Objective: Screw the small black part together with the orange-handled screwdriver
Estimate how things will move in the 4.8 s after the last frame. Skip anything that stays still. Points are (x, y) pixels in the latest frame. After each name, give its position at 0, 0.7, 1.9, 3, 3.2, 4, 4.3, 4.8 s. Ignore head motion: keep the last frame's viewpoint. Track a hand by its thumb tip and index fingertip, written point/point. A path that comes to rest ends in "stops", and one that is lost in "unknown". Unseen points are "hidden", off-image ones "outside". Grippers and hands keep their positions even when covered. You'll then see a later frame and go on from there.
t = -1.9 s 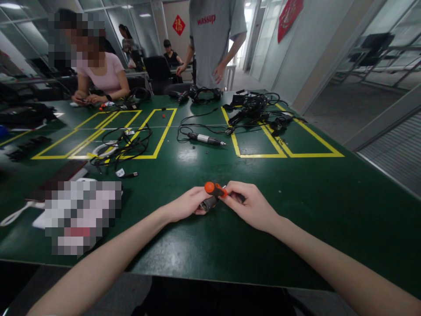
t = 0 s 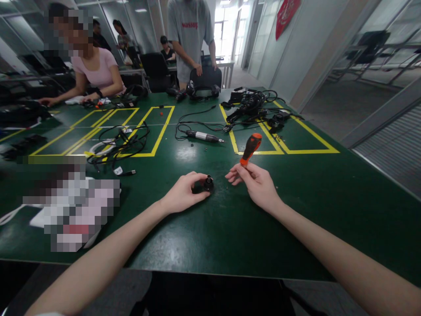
orange and black screwdriver: (246, 158) (246, 172) (234, 177) (237, 177) (232, 179) (234, 178) (234, 177) (244, 181)
small black part: (204, 185) (210, 193) (212, 196) stops
left hand: (222, 195)/(226, 185) (236, 207)/(222, 196) (233, 207)/(226, 200) (229, 207)/(223, 202) (228, 206)/(224, 202) (232, 210)/(225, 202) stops
right hand: (248, 168)/(243, 174) (242, 182)/(237, 192) (234, 189)/(240, 195) (236, 191)/(239, 192) (236, 191)/(237, 194) (235, 193)/(237, 195) (239, 189)/(238, 197) (237, 193)/(241, 196)

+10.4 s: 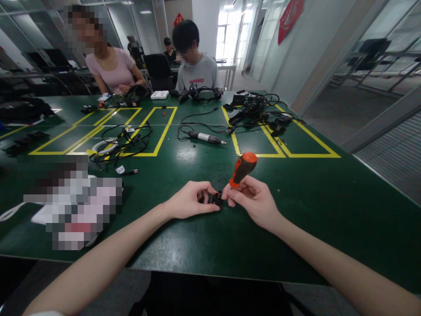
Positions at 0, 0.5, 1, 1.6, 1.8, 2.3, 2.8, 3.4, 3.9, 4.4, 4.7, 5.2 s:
orange and black screwdriver: (237, 178) (241, 180) (239, 182) (241, 174) (245, 176) (243, 177) (245, 181) (243, 182) (247, 177) (243, 179) (244, 179) (240, 175)
right hand: (238, 193)/(241, 193) (240, 192)/(243, 192) (241, 197)/(241, 194) (247, 190)/(243, 186) (244, 187)/(246, 190) (245, 187)/(247, 191) (243, 192)/(246, 195) (242, 194)/(247, 197) (242, 190)/(248, 191) (242, 195)/(243, 189) (240, 194)/(245, 192) (247, 187)/(242, 191)

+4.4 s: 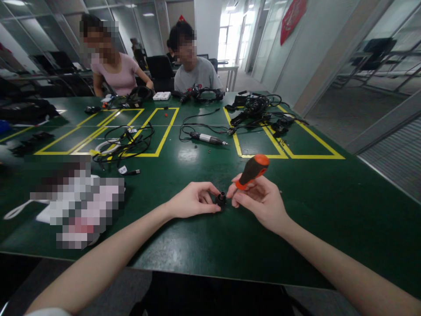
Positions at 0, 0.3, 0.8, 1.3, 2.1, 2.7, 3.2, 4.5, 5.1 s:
right hand: (244, 195)/(245, 190) (242, 195)/(246, 193) (249, 188)/(244, 192) (246, 190)/(245, 192) (247, 188)/(246, 187) (250, 190)/(247, 189) (251, 187)/(245, 192) (251, 189)/(246, 187) (249, 191)/(248, 190)

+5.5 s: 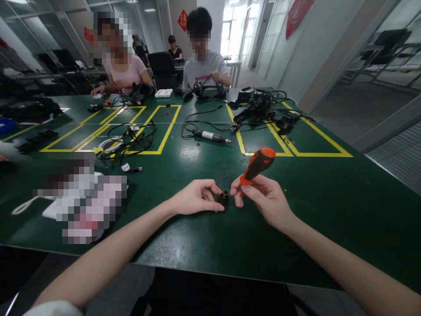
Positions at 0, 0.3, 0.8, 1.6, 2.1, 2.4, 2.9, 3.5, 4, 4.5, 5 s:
left hand: (239, 212)/(231, 199) (238, 214)/(228, 200) (236, 214)/(230, 199) (241, 204)/(236, 199) (241, 200)/(241, 195) stops

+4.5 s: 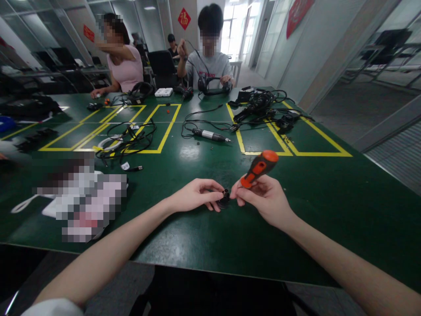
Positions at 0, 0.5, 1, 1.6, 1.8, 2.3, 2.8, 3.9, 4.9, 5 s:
right hand: (247, 192)/(250, 191) (251, 191)/(247, 187) (250, 191)/(244, 193) (251, 190)/(246, 190) (248, 192)/(249, 195) (248, 194)/(248, 195) (249, 193)/(249, 194) (252, 188)/(249, 189) (250, 188)/(268, 142) (249, 187)/(273, 139)

